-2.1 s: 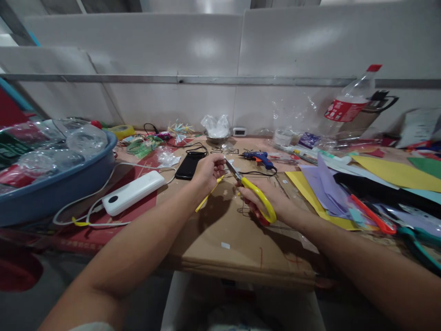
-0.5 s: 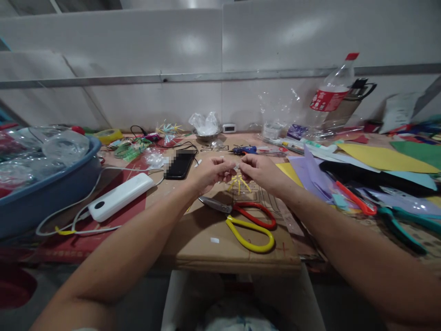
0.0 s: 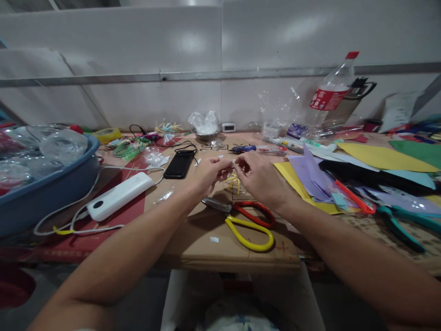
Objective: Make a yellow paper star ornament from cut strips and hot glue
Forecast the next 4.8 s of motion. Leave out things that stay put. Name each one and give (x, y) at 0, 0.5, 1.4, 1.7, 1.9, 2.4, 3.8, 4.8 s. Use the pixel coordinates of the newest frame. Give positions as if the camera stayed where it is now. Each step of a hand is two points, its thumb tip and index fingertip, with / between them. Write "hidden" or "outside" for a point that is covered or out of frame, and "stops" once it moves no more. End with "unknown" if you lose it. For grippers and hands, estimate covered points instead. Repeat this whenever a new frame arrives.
thin dark wire stem: (232, 181) (232, 181) (232, 181) (232, 181) (232, 180) (232, 181) (236, 167) (236, 167)
left hand: (236, 162)/(231, 169) (238, 162)/(233, 170) (238, 161)/(235, 169) (240, 162)/(236, 170) (239, 162)/(236, 168) (239, 161)/(234, 170) (239, 165)/(238, 166) (237, 167)/(241, 168)

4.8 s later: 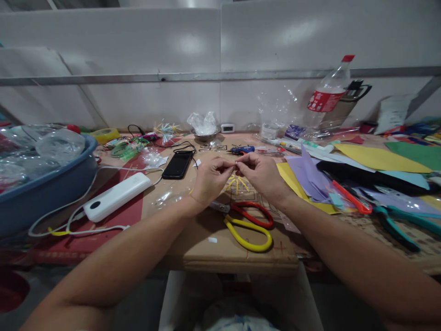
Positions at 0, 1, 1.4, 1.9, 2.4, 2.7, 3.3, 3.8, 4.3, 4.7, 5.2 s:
thin dark wire stem: (235, 167) (233, 168) (237, 170) (232, 167) (233, 168) (234, 168) (235, 168) (234, 170) (231, 179) stops

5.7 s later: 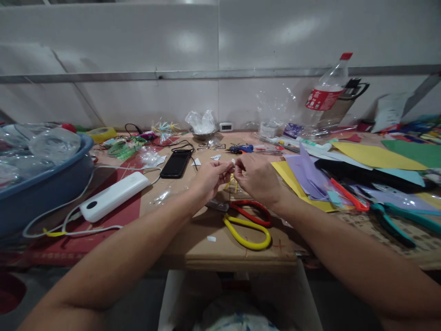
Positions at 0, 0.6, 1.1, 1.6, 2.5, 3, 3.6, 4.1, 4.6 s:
yellow paper strip: hidden hidden (192, 190) (184, 198) (185, 200) (194, 183) (214, 148) (252, 158) (236, 158)
thin dark wire stem: (229, 181) (230, 176) (198, 148) (188, 158) (182, 153) (185, 156) (191, 145) (224, 162) (226, 164)
small white tape backing scrap: (234, 163) (241, 162) (224, 233) hidden hidden hidden hidden hidden hidden
left hand: (238, 161)/(234, 170) (235, 165)/(232, 171) (201, 137)/(199, 141) (192, 133)/(190, 136) (180, 128)/(177, 130) (182, 129)/(179, 132) (192, 133)/(191, 136) (229, 154)/(226, 159) (232, 158)/(229, 160)
right hand: (239, 166)/(237, 168) (243, 164)/(244, 165) (228, 209)/(219, 220) (191, 194)/(185, 197) (192, 192)/(190, 198) unknown

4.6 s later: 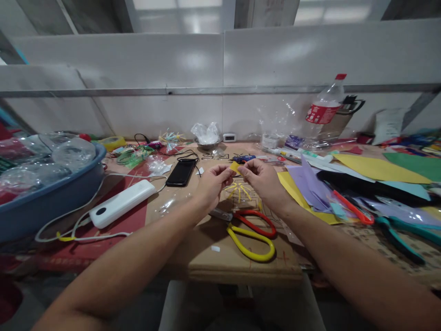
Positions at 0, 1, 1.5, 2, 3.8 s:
yellow paper strip: (240, 169) (240, 166) (237, 167) (245, 168) (205, 149)
thin dark wire stem: (231, 175) (234, 174) (235, 171) (234, 172) (196, 165)
left hand: (236, 169)/(233, 171) (239, 169)/(237, 172) (241, 169)/(238, 172) (239, 168)/(237, 174) (197, 145)/(193, 147)
right hand: (239, 166)/(242, 172) (238, 165)/(244, 174) (240, 168)/(241, 171) (242, 176)/(236, 173) (245, 225)/(229, 201)

